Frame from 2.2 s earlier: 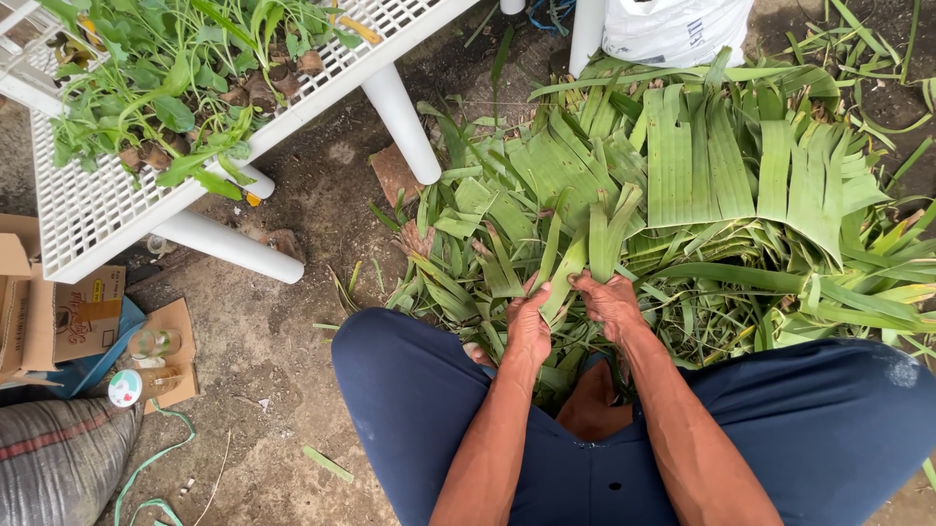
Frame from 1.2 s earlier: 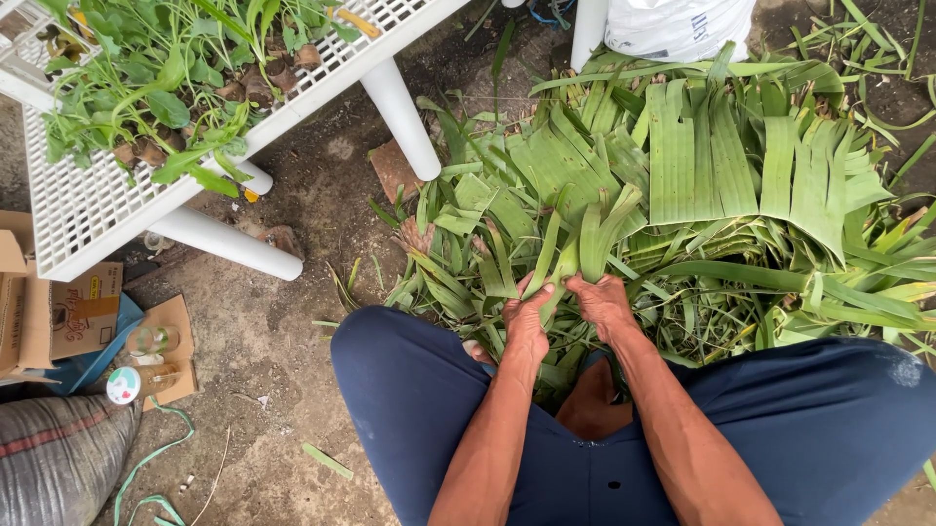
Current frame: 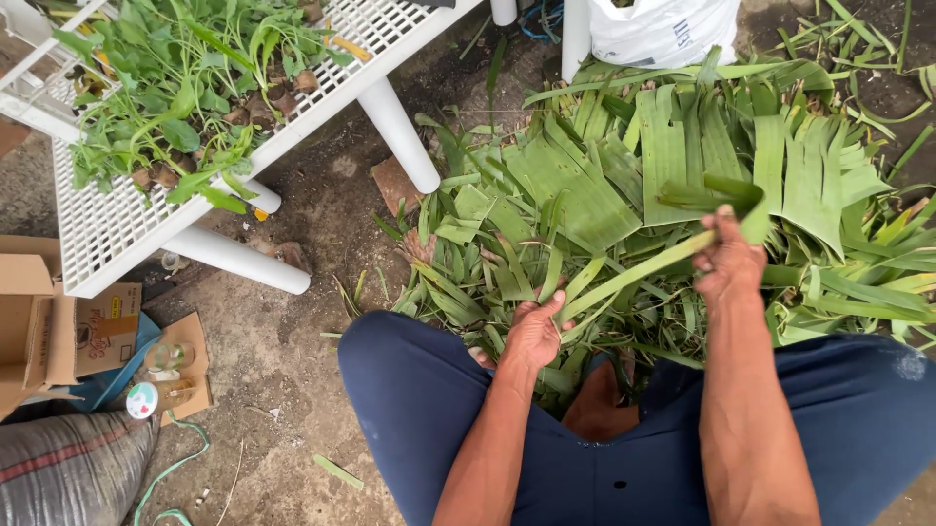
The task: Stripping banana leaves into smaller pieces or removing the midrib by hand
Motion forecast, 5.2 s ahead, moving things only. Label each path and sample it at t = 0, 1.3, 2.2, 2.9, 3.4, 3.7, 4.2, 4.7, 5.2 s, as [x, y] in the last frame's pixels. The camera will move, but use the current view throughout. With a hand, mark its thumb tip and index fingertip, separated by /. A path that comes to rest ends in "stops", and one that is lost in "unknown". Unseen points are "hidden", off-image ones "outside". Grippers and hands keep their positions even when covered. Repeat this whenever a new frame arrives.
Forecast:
bunch of green banana leaf strips: [736, 212] [629, 257] [623, 251] [600, 259] [610, 251] [604, 253] [620, 257] [606, 257] [590, 258]
left hand: [564, 292]/[558, 284] [551, 278]/[558, 286] [574, 291]/[571, 307] [576, 298]/[569, 308] [572, 298]/[567, 305] [566, 291]/[568, 308] [549, 298]/[562, 295] [551, 294]/[564, 291] [537, 292]/[546, 301]
right hand: [720, 208]/[723, 220] [589, 271]/[600, 280] [588, 269]/[599, 275] [571, 273]/[580, 285] [596, 266]/[581, 269] [568, 266]/[576, 274] [591, 267]/[599, 270] [580, 285]/[584, 277] [558, 285]/[569, 285]

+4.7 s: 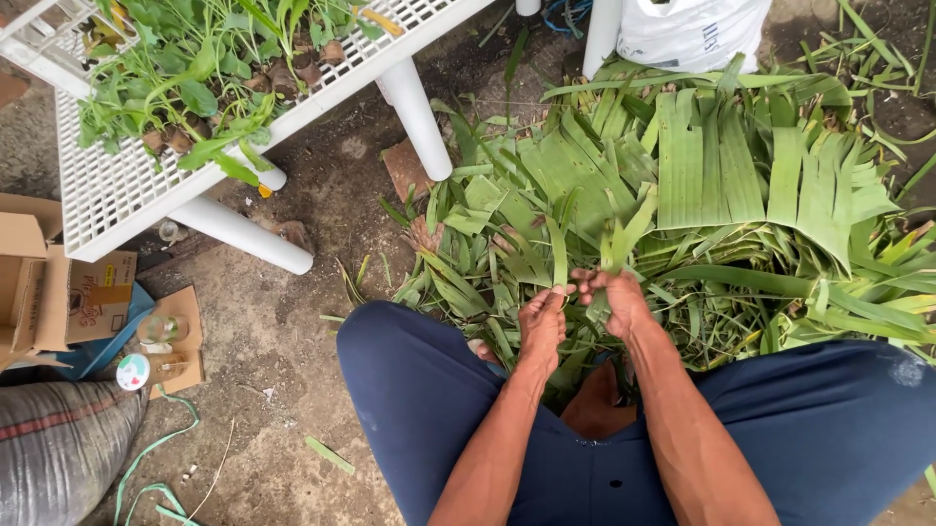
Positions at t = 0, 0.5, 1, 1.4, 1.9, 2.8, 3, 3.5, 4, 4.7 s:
bunch of green banana leaf strips: [616, 256] [600, 256] [651, 243] [630, 247] [608, 250] [655, 240] [634, 248] [639, 236] [669, 248] [601, 259]
left hand: [559, 289]/[572, 287] [543, 286]/[552, 296] [523, 292]/[539, 293] [562, 282]/[572, 281] [562, 288]/[567, 287] [542, 280]/[541, 281] [551, 282]/[550, 285] [577, 301]/[569, 303] [562, 308]/[553, 309] [570, 300]/[560, 300]
right hand: [587, 282]/[592, 274] [566, 280]/[577, 281] [619, 250]/[627, 249] [617, 263]/[615, 261] [581, 267]/[586, 273] [636, 257]/[633, 268] [603, 279]/[612, 269] [597, 247]/[622, 247] [629, 274]/[635, 274] [580, 285]/[590, 301]

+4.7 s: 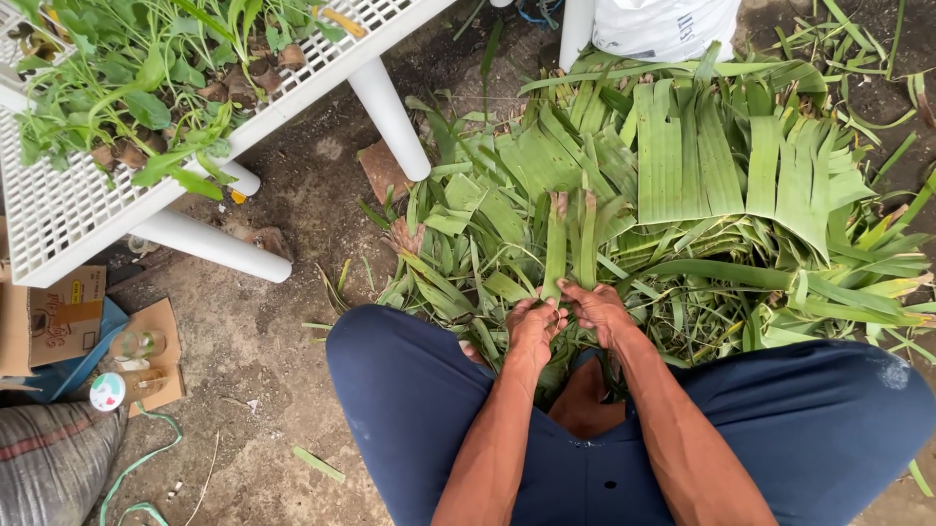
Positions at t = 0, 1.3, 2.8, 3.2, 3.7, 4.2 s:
bunch of green banana leaf strips: [584, 257] [582, 255] [596, 253] [670, 231] [623, 248] [581, 255]
left hand: [554, 299]/[544, 300] [550, 292]/[545, 294] [558, 292]/[551, 307] [528, 290]/[539, 288] [557, 294]/[551, 296] [565, 294]/[558, 303]
right hand: [562, 285]/[574, 301] [561, 290]/[566, 293] [558, 274]/[568, 277] [629, 230]/[642, 246] [617, 250]/[583, 260] [560, 266]/[555, 272]

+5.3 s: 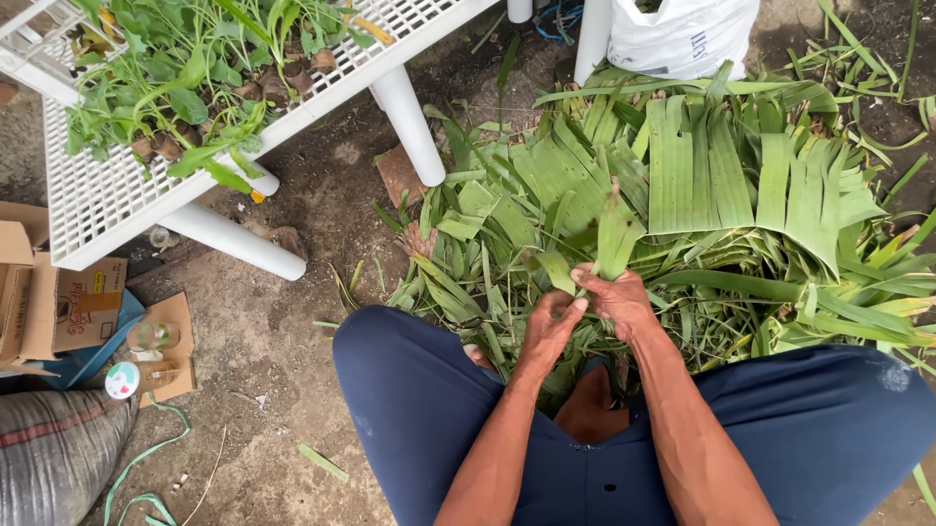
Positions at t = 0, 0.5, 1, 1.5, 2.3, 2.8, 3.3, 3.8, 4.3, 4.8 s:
bunch of green banana leaf strips: [610, 251] [653, 246] [610, 246] [621, 244] [621, 244] [620, 245] [619, 246] [620, 248] [613, 251] [610, 253]
left hand: [584, 301]/[575, 296] [535, 285]/[538, 269] [569, 299]/[571, 293] [573, 303]/[572, 296] [574, 307]/[571, 293] [569, 304]/[567, 292] [570, 299]/[567, 290] stops
right hand: [571, 277]/[579, 273] [620, 251]/[616, 259] [582, 274]/[584, 263] [592, 272]/[597, 264] [592, 270]/[599, 267] [590, 270]/[597, 269] [588, 270]/[594, 270] [589, 269]/[597, 269] [586, 278]/[590, 275] [585, 285]/[589, 280]

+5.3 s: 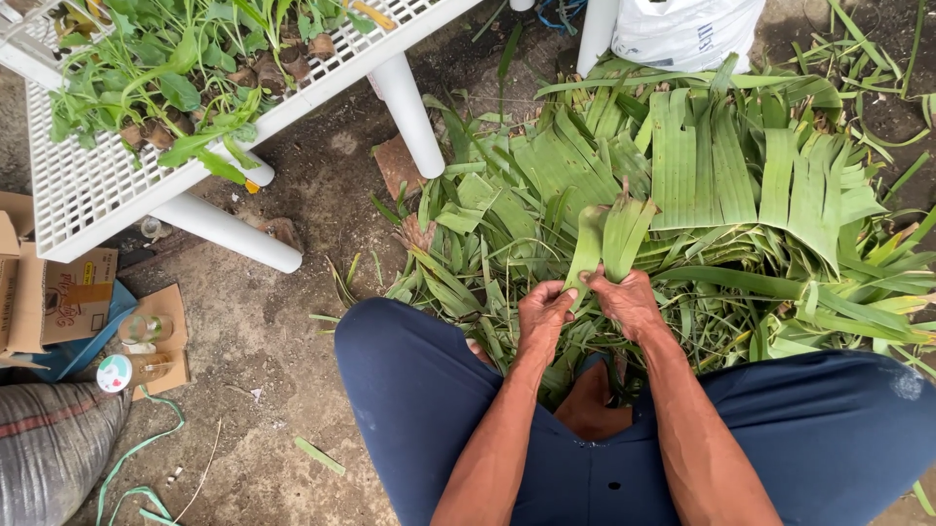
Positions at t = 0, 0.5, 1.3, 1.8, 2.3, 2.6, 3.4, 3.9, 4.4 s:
bunch of green banana leaf strips: [613, 250] [607, 254] [594, 258] [748, 236] [610, 260] [611, 257] [833, 241] [623, 265] [548, 239]
left hand: [573, 291]/[569, 284] [574, 288]/[568, 279] [548, 280]/[547, 280] [526, 290]/[521, 286] [524, 285]/[527, 283] [551, 289]/[562, 290] [690, 335]/[692, 337] [585, 253]/[609, 269] [533, 215]/[530, 216]
right hand: [587, 279]/[592, 279] [585, 286]/[590, 291] [570, 293]/[572, 285] [757, 215]/[750, 204] [566, 281]/[572, 288] [577, 267]/[585, 283] [809, 240]/[807, 244] [604, 265]/[600, 277] [529, 273]/[533, 281]

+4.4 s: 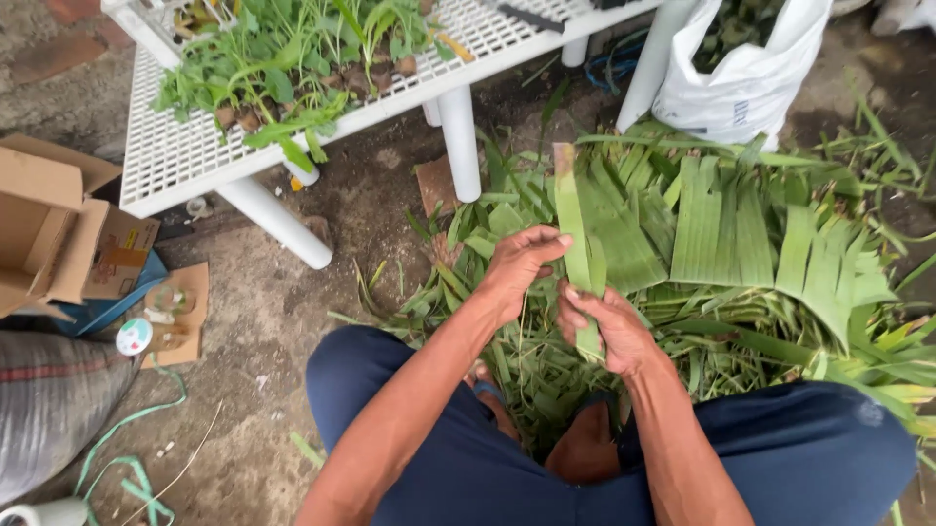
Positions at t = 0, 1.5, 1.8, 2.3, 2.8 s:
bunch of green banana leaf strips: [582, 263] [365, 172] [386, 154] [401, 148] [468, 161]
black-handled knife: [515, 12] [515, 12] [501, 7] [540, 23] [582, 194]
left hand: [571, 239]/[568, 241] [322, 143]/[367, 150] [327, 136]/[383, 143] [396, 143]/[387, 119] [460, 151]/[446, 118]
right hand: [561, 290]/[564, 299] [518, 147]/[515, 151] [510, 34]/outside [540, 59]/[561, 34] [546, 195]/[547, 179]

